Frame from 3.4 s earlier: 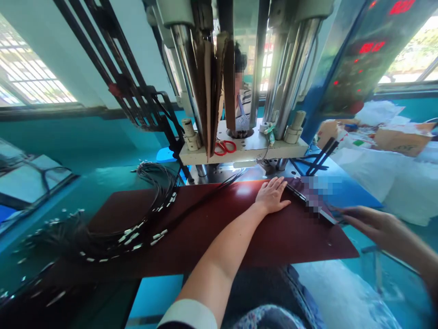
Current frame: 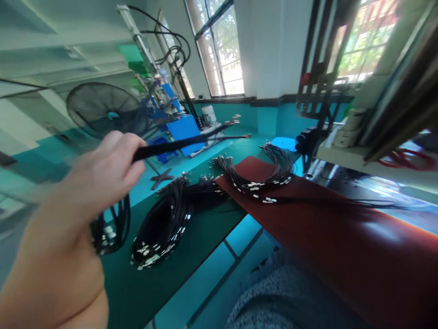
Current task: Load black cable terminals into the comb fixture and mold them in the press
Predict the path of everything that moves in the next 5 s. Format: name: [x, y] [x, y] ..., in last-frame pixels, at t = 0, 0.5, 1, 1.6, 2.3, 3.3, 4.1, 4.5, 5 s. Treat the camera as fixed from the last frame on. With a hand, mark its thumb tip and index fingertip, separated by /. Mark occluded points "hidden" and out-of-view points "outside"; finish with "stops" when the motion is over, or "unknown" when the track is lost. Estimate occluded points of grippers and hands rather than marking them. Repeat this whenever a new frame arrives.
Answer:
bundle of black cables with metal terminals: [123, 178] [306, 224] [319, 222] [294, 216] [285, 215] [282, 219] [281, 221] [286, 224] [279, 221]
left hand: [139, 159]/[144, 154] [347, 253]/[361, 260] [352, 265]/[423, 297] outside outside outside outside outside outside

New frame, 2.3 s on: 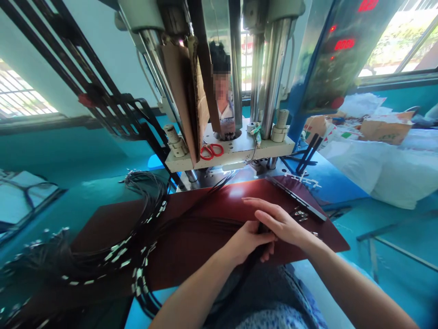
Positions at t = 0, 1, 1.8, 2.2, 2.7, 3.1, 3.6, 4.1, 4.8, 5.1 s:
black metal comb fixture bar: [300, 199] [298, 195] [263, 207] [266, 208] [265, 209] [261, 210] [260, 209] [261, 209] [259, 211] [259, 212]
bundle of black cables with metal terminals: [144, 270] [141, 281] [145, 281] [146, 283] [144, 282] [144, 281] [142, 281] [143, 279] [139, 282] [139, 282]
left hand: [279, 234]/[275, 239] [266, 226]/[256, 227] [273, 233]/[267, 239] [260, 216]/[259, 222] [268, 227]/[263, 231] [266, 225]/[261, 231] [262, 219]/[258, 226] [271, 221]/[264, 227] [254, 209]/[253, 215] [262, 214]/[255, 221]
right hand: [256, 210]/[242, 202] [311, 212]/[309, 212] [272, 221]/[264, 217] [275, 220]/[266, 216] [274, 221]/[267, 211] [271, 222]/[264, 211] stops

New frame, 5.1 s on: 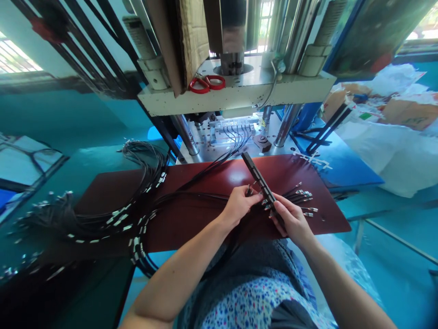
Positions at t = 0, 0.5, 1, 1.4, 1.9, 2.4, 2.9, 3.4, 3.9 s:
black metal comb fixture bar: [264, 190] [258, 191] [259, 190] [257, 192] [254, 192] [258, 191] [256, 190] stops
left hand: [268, 192]/[258, 198] [264, 194]/[256, 199] [232, 184]/[232, 185] [248, 190]/[242, 193] [252, 189]/[248, 194] [232, 176]/[237, 180] [250, 182]/[246, 191] [240, 176]/[241, 186] [237, 179]/[234, 184]

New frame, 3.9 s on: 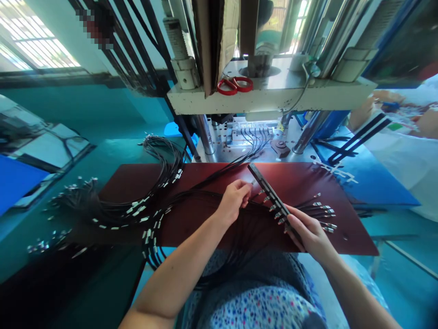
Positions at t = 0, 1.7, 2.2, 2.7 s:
bundle of black cables with metal terminals: [151, 240] [185, 197] stops
bundle of black cables with metal terminals: [193, 189] [209, 185] [209, 184] [221, 182]
left hand: [255, 184]/[250, 189] [251, 164]/[247, 166] [248, 162]/[247, 163] [268, 157]/[274, 171]

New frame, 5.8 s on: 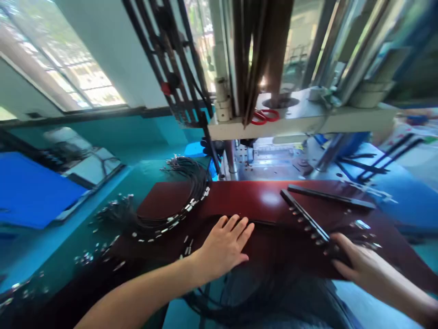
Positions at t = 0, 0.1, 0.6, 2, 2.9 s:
black metal comb fixture bar: [311, 225] [316, 225] [317, 205] hidden [280, 152]
bundle of black cables with metal terminals: [188, 260] [185, 262] [196, 278] [293, 213] [291, 217]
left hand: [251, 260]/[255, 228] [262, 274]/[257, 240] [302, 310]/[297, 308] [299, 178]/[295, 181] [266, 156]/[266, 160]
right hand: [333, 259]/[328, 245] [339, 261]/[331, 250] [343, 223]/[330, 216] [286, 148]/[287, 148] [290, 156]/[285, 160]

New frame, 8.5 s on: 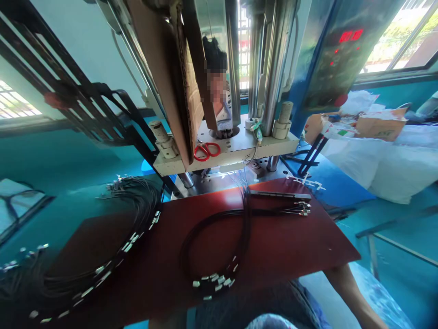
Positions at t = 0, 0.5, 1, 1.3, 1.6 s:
bundle of black cables with metal terminals: [216, 260] [216, 260] [216, 260] [214, 231] [219, 232]
right hand: [318, 254]/[316, 245] [318, 256]/[318, 250] [324, 258]/[319, 250] [348, 273]/[343, 251] [388, 271]/[375, 251]

